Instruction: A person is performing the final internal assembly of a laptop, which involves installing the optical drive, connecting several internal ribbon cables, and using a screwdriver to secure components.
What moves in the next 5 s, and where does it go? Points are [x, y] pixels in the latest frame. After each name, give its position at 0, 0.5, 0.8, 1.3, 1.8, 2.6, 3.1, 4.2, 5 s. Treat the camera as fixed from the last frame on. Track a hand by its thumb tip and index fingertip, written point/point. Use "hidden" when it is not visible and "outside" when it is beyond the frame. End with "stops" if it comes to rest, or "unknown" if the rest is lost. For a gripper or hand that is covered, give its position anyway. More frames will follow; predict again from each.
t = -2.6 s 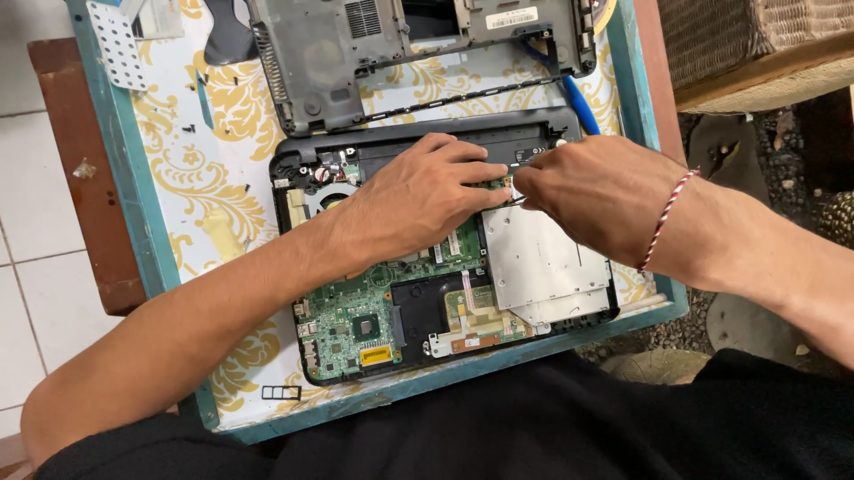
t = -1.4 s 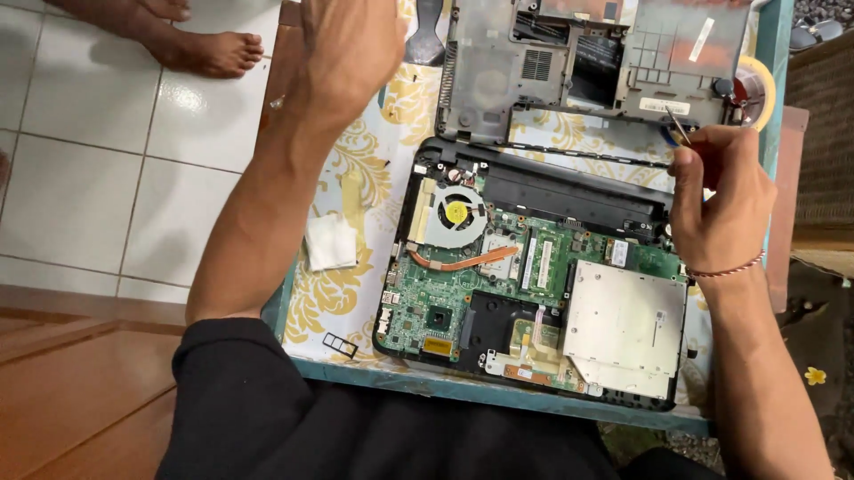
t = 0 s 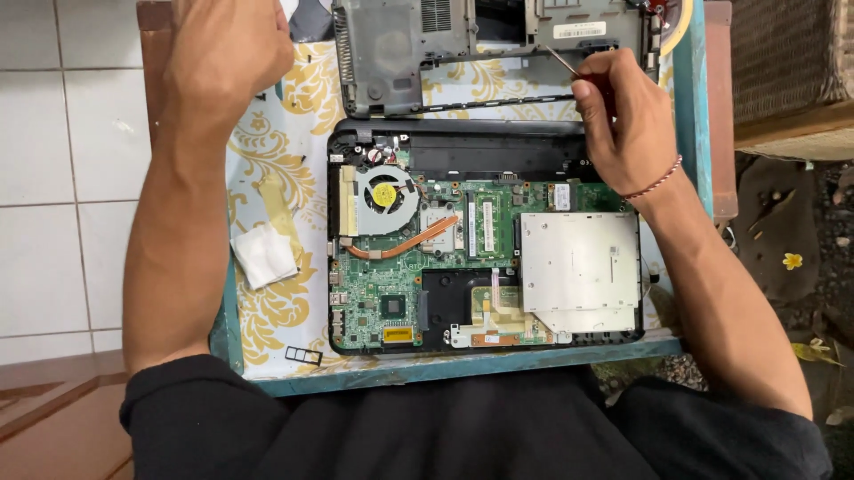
small red-handled screwdriver: [587, 80] [655, 46] [687, 35] [693, 21] [651, 34] [616, 39] [618, 40] [613, 44] [608, 46]
left hand: [268, 24]/[269, 40] [260, 33]/[261, 47] [264, 42]/[279, 46] [265, 32]/[267, 51] [352, 102]/[345, 96] [365, 140]/[385, 144] [369, 132]/[390, 144] [374, 143]/[369, 148] [385, 123]/[384, 120]
right hand: [581, 83]/[584, 83] [668, 58]/[640, 55] [716, 45]/[670, 45] [710, 29]/[684, 42] [656, 44]/[647, 49] [616, 49]/[617, 55] [620, 46]/[617, 57] [616, 48]/[614, 60] [610, 52]/[610, 62]

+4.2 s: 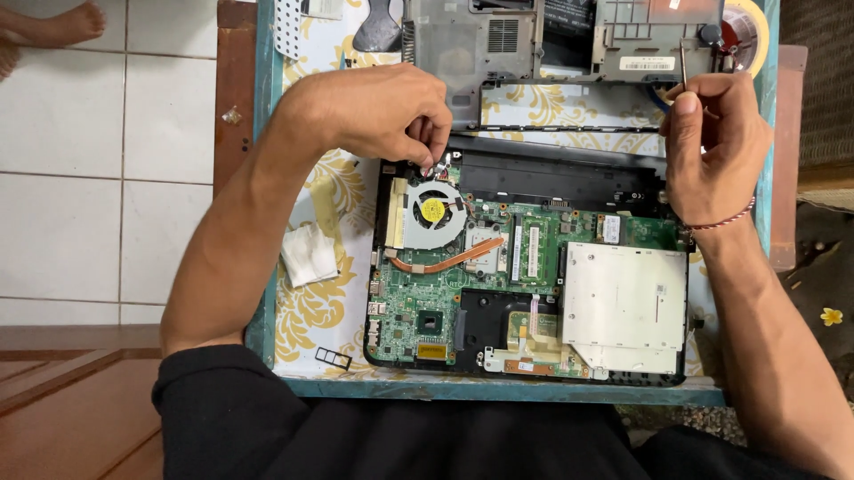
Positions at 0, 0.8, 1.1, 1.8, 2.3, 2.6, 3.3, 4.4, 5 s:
small red-handled screwdriver: [686, 88] [680, 90] [680, 90] [793, 68] [773, 98] [732, 126] [738, 121] [794, 130] [770, 139]
gray laptop bottom cover: [560, 40] [560, 40] [560, 40] [560, 40] [560, 40] [560, 40] [561, 12] [607, 12] outside
left hand: [427, 161]/[422, 165] [442, 143]/[441, 140] [447, 159]/[435, 151] [460, 177]/[445, 148] [483, 142]/[461, 125] [422, 44]/[387, 28] outside outside outside
right hand: [689, 93]/[684, 103] [682, 96]/[679, 105] [682, 97]/[678, 103] [800, 66]/[778, 68] [778, 101]/[764, 108] [710, 107]/[745, 109] [725, 106]/[753, 93] [760, 98]/[790, 108] [755, 107]/[754, 80]

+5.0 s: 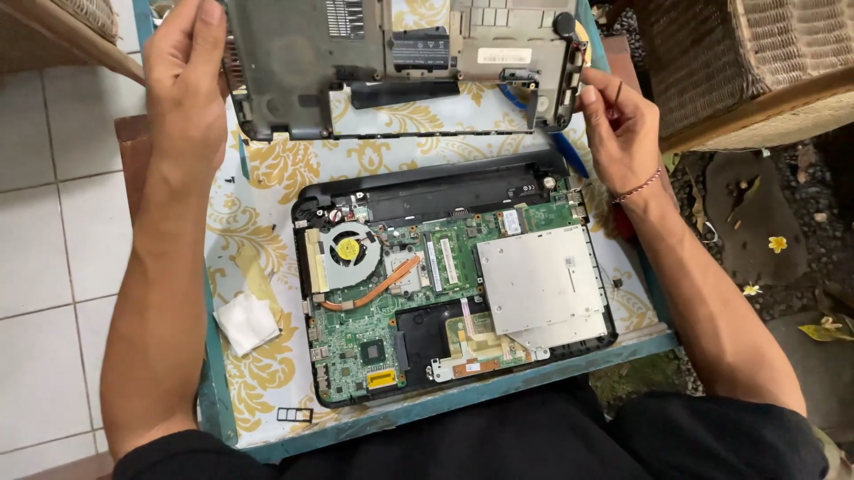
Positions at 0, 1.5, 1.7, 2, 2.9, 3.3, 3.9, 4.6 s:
small red-handled screwdriver: [610, 115] [602, 112] [595, 124] [575, 144] [506, 242] [507, 245] [506, 234] [499, 225]
gray laptop bottom cover: [404, 33] [412, 60] [407, 67] [409, 79] [415, 124] stops
small metal bracket: hidden hidden hidden hidden [441, 215] [452, 215] [436, 221] [416, 278]
left hand: [212, 3]/[225, 41] [272, 48]/[271, 6] [276, 55]/[283, 31] unknown
right hand: [587, 94]/[582, 73] [565, 90]/[576, 89] [570, 90]/[577, 98] [536, 119]/[550, 128] [456, 223]/[468, 213] [456, 225]/[468, 212] [451, 221]/[468, 197] [450, 211]/[462, 192]

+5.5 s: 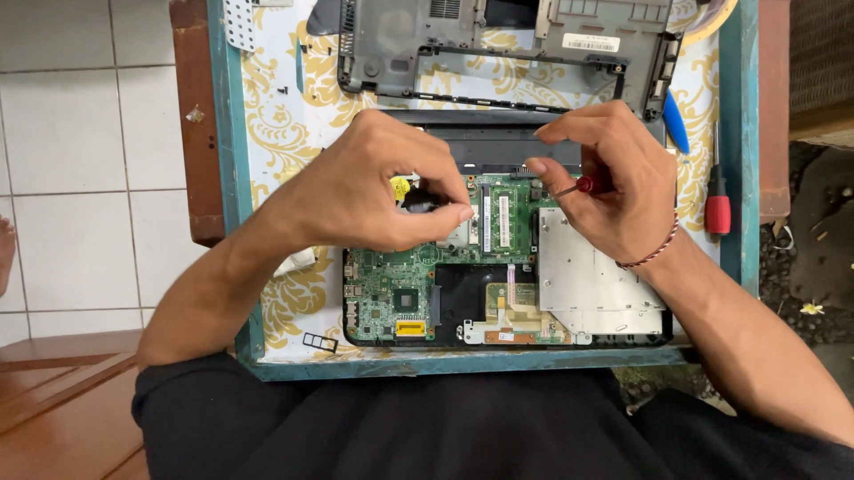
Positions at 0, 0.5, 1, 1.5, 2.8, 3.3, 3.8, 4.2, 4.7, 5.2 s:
small red-handled screwdriver: [584, 184] [539, 216] [540, 209] [540, 207] [531, 219] [506, 280] stops
left hand: [474, 206]/[458, 220] [444, 230]/[418, 247] [441, 254]/[446, 242] [444, 259]/[442, 251] [448, 250]/[444, 245] [452, 246]/[423, 263] [445, 247]/[463, 219] [444, 256]/[458, 232] [441, 259]/[459, 224] [443, 259]/[451, 244]
right hand: [533, 158]/[547, 141] [495, 208]/[495, 196] [497, 198]/[499, 189] [499, 196]/[499, 186] [494, 222]/[494, 213] [490, 276]/[465, 259] [492, 266]/[470, 254] [491, 264]/[470, 254] [491, 254]/[466, 252] [491, 257]/[470, 252]

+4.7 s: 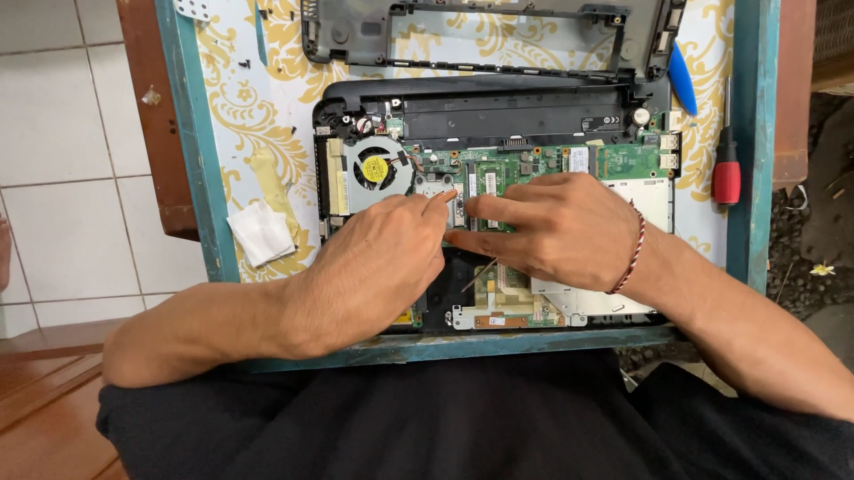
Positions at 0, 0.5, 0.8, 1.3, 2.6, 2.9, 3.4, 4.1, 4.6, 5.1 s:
small red-handled screwdriver: [494, 261] [493, 261] [494, 262] [492, 264] [493, 264] [490, 267] [490, 273] [489, 276] stops
left hand: [426, 241]/[444, 203] [428, 242]/[437, 224] [429, 242]/[439, 223] [414, 247]/[433, 235] [399, 253]/[435, 249] [400, 254]/[435, 248] [400, 259]/[431, 251] [396, 259]/[441, 208] [393, 259]/[436, 218] [390, 263]/[441, 207]
right hand: [479, 235]/[451, 234] [478, 238]/[455, 234] [480, 238]/[457, 234] [483, 235]/[460, 233] [485, 237]/[465, 234] [489, 234]/[466, 234] [475, 247]/[471, 226] [482, 241]/[459, 234] [483, 243]/[457, 229] [487, 242]/[452, 237]

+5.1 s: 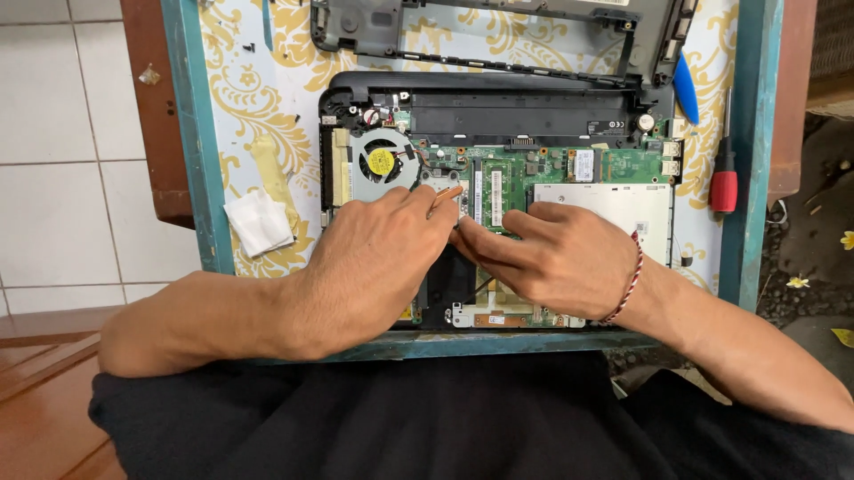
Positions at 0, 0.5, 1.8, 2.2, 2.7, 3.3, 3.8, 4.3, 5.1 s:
small red-handled screwdriver: [492, 277] [496, 267] [494, 274] [492, 275] [497, 267] [498, 268] [535, 222] [634, 111] [698, 54]
left hand: [395, 258]/[449, 203] [378, 237]/[401, 240] [429, 212]/[428, 212] [433, 218]/[426, 211] [435, 216]/[427, 211] [418, 197]/[407, 200] [407, 231]/[402, 191] [352, 62]/[345, 65] [345, 88]/[334, 88]
right hand: [493, 240]/[459, 234] [482, 251]/[460, 231] [481, 264]/[453, 237] [478, 268]/[451, 240] [483, 268]/[455, 236] [484, 258]/[452, 234] [505, 204]/[484, 185] [594, 81]/[609, 102] [672, 28]/[694, 49]

